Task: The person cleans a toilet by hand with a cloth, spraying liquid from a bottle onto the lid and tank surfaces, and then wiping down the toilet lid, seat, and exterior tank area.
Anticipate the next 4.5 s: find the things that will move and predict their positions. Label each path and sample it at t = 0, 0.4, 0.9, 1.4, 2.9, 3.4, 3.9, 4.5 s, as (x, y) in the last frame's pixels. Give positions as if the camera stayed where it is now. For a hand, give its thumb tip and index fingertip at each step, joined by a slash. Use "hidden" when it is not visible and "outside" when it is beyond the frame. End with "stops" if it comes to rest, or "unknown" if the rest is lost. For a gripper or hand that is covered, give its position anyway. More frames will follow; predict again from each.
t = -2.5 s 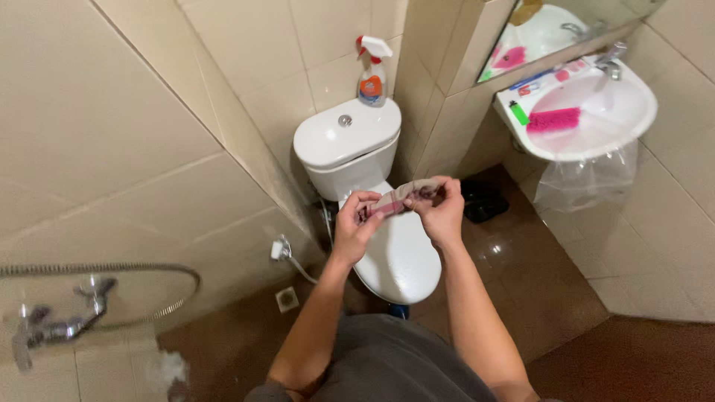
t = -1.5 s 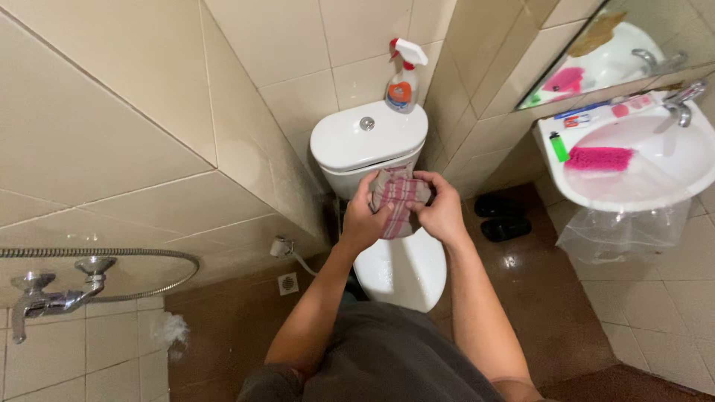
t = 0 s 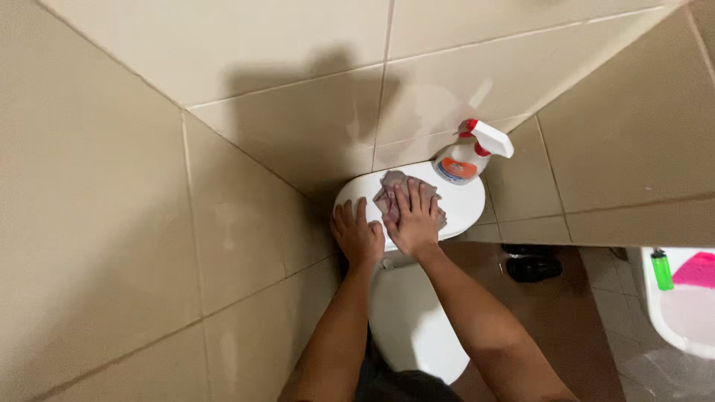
grey and pink plaid cloth: (407, 197) (405, 192) (412, 186) (413, 175) (413, 168) (419, 170) (460, 193) (443, 201)
left hand: (371, 223)/(361, 199) (371, 206)/(358, 180) (367, 197)/(359, 173) (367, 197)/(359, 172) (371, 193)/(362, 168) stops
right hand: (387, 217)/(398, 183) (390, 215)/(392, 184) (391, 209)/(395, 181) (390, 192)/(399, 165) (392, 183)/(401, 157) (396, 183)/(408, 156) (438, 206)/(458, 186) (427, 212)/(450, 194)

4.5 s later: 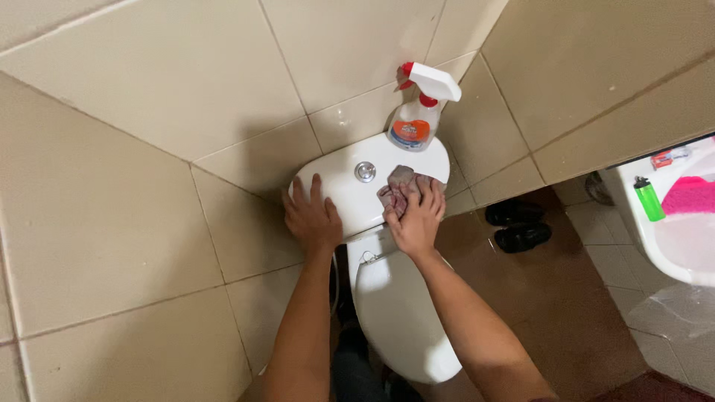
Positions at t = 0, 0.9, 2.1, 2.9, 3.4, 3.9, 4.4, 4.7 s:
grey and pink plaid cloth: (406, 190) (434, 149) (341, 193) (326, 195) (336, 197) (341, 203) (312, 200) (297, 217)
left hand: (328, 201)/(315, 176) (329, 206)/(314, 182) (373, 216)/(353, 193) (349, 205)/(335, 182) (363, 214)/(345, 185) (366, 231)/(356, 201) (335, 206)/(308, 187) (316, 215)/(288, 217)
right hand: (391, 205)/(412, 181) (427, 164)/(434, 139) (387, 204)/(386, 176) (383, 227)/(383, 182) (380, 229)/(382, 181) (382, 233)/(380, 182) (382, 236)/(380, 187) (384, 237)/(382, 188)

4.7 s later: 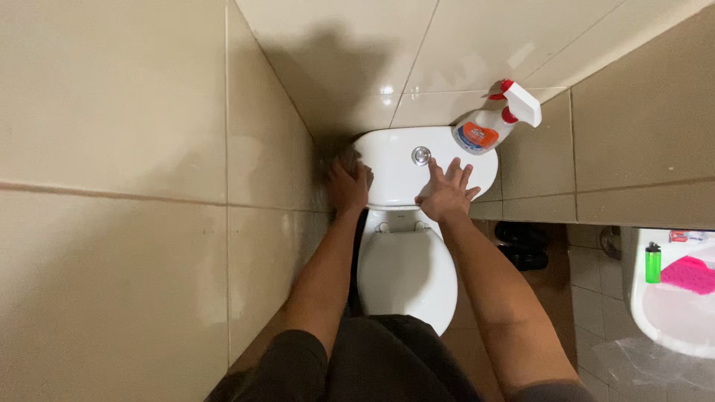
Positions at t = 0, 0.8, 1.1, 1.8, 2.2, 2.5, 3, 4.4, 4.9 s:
grey and pink plaid cloth: (343, 160) (392, 182) (393, 172) (409, 182) (422, 184) (451, 173) (391, 189) (417, 176) (418, 178)
left hand: (362, 163)/(334, 157) (395, 205)/(368, 187) (376, 191)/(371, 174) (366, 196)/(369, 177) (366, 194)/(366, 176) (366, 193)/(367, 175) (367, 200)/(372, 177) (378, 164)/(352, 125) (365, 167)/(321, 145)
right hand: (417, 203)/(431, 160) (412, 197)/(430, 159) (379, 207)/(384, 177) (384, 205)/(405, 170) (392, 198)/(423, 174) (430, 178)/(475, 169) (379, 195)/(408, 200) (408, 206)/(413, 169) (406, 208)/(419, 175)

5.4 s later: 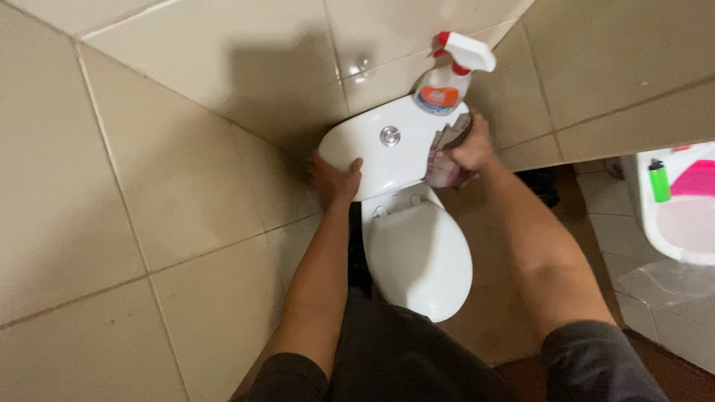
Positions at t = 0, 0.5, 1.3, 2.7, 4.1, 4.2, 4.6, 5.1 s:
grey and pink plaid cloth: (449, 153) (452, 159) (448, 158) (389, 134) (307, 136) (314, 156) (312, 150) (380, 164)
left hand: (362, 162)/(313, 152) (363, 163)/(317, 144) (361, 154)/(310, 148) (376, 177)/(358, 133) (336, 141)/(308, 122) (341, 157)/(307, 146) (341, 154)/(312, 137) (389, 179)/(397, 146)
right hand: (440, 153)/(474, 107) (443, 161)/(481, 119) (443, 156)/(488, 110) (376, 144)/(382, 102) (386, 179)/(396, 127) (388, 182)/(397, 130) (387, 185)/(398, 133) (399, 172)/(402, 139)

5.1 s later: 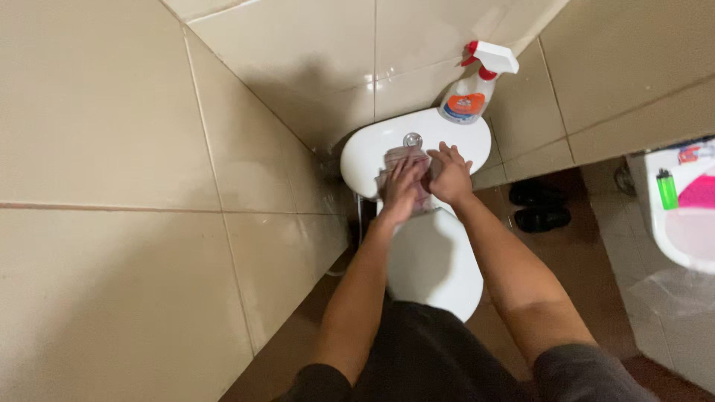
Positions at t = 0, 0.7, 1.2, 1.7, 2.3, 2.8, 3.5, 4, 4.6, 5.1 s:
grey and pink plaid cloth: (407, 172) (477, 169) (481, 165) (487, 158) (422, 174) (378, 183) (376, 158) (386, 159) (387, 147) (382, 132)
left hand: (413, 187)/(424, 157) (414, 199)/(395, 162) (414, 199)/(402, 164) (413, 201)/(403, 165) (399, 207)/(393, 173) (401, 207)/(403, 175) (400, 178)/(396, 149) (412, 176)/(405, 149) (412, 165)/(409, 140) (405, 146)/(401, 122)
right hand: (423, 180)/(429, 152) (460, 195)/(483, 159) (456, 183)/(488, 157) (458, 174)/(493, 149) (404, 207)/(413, 172) (415, 215)/(417, 176) (414, 199)/(418, 164) (415, 184)/(421, 152) (416, 170)/(422, 140) (416, 171)/(421, 141)

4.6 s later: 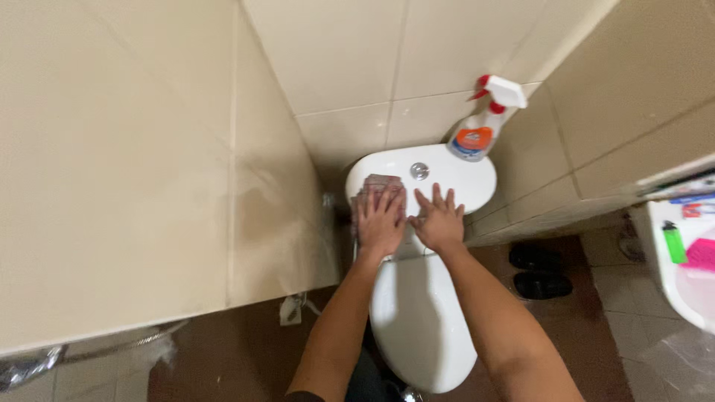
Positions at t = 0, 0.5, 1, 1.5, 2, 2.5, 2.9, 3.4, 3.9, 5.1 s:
grey and pink plaid cloth: (379, 195) (374, 180) (367, 174) (374, 197) (422, 204) (446, 210) (452, 205) (437, 208) (399, 189) (468, 307)
left hand: (405, 214)/(402, 189) (398, 194)/(394, 170) (392, 189)/(386, 164) (403, 212)/(395, 185) (398, 207)/(399, 187) (401, 230)/(394, 196) (397, 231)/(391, 196) (398, 235)/(396, 203) (374, 251)/(373, 224) (381, 289)/(378, 271)
right hand: (409, 220)/(416, 189) (409, 221)/(414, 190) (407, 224)/(415, 195) (412, 228)/(417, 202) (397, 241)/(407, 203) (417, 229)/(437, 200) (421, 227)/(440, 196) (410, 231)/(428, 196) (381, 221)/(386, 182) (483, 309)/(472, 289)

